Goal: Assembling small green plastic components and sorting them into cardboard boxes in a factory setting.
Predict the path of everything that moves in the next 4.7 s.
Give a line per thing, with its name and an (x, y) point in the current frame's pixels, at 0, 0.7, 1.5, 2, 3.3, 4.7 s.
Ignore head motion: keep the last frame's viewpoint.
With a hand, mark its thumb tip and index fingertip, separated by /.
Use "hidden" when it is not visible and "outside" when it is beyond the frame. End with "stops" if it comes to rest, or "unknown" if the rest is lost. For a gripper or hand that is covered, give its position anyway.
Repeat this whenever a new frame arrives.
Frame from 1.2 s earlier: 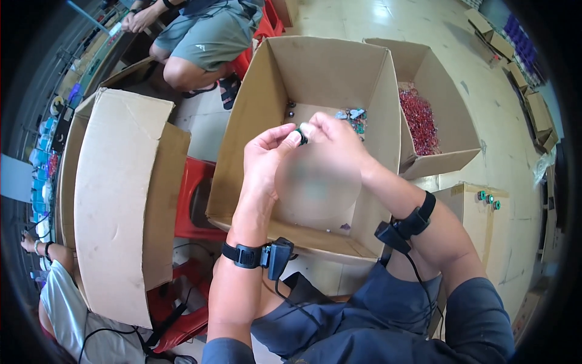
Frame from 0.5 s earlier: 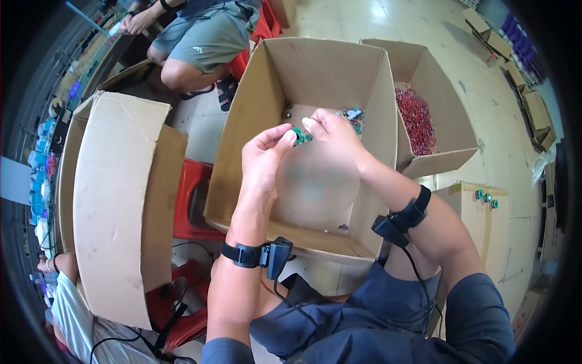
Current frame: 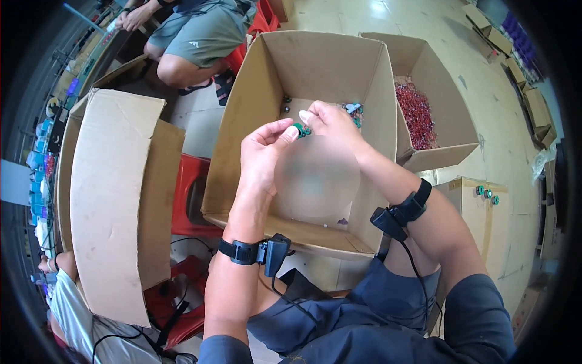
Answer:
small round green plastic component: (301, 131) (294, 131) (294, 133) (291, 127) (288, 127) (302, 130)
left hand: (293, 130)/(293, 123) (288, 128)/(287, 121) (290, 128)/(288, 121) (289, 128)/(287, 121) (286, 125)/(276, 120) (296, 127)/(286, 118)
right hand: (303, 116)/(311, 125) (300, 120)/(310, 130) (299, 125)/(309, 133) (304, 115)/(316, 132) (298, 125)/(310, 138) (314, 107)/(326, 125)

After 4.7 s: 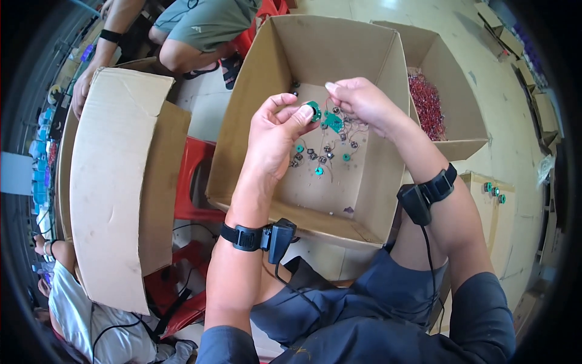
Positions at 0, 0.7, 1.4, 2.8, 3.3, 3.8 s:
small round green plastic component: (313, 112) (299, 108) (308, 112) hidden hidden hidden
left hand: (308, 108)/(296, 99) (292, 106)/(282, 99) (301, 106)/(294, 99) (301, 97)/(304, 101) (306, 95)/(309, 96) (285, 108)/(284, 109)
right hand: (326, 89)/(337, 108) (326, 97)/(331, 107) (319, 110)/(314, 84) (480, 181)/(485, 183) (326, 91)/(329, 87) (321, 168)/(319, 159)

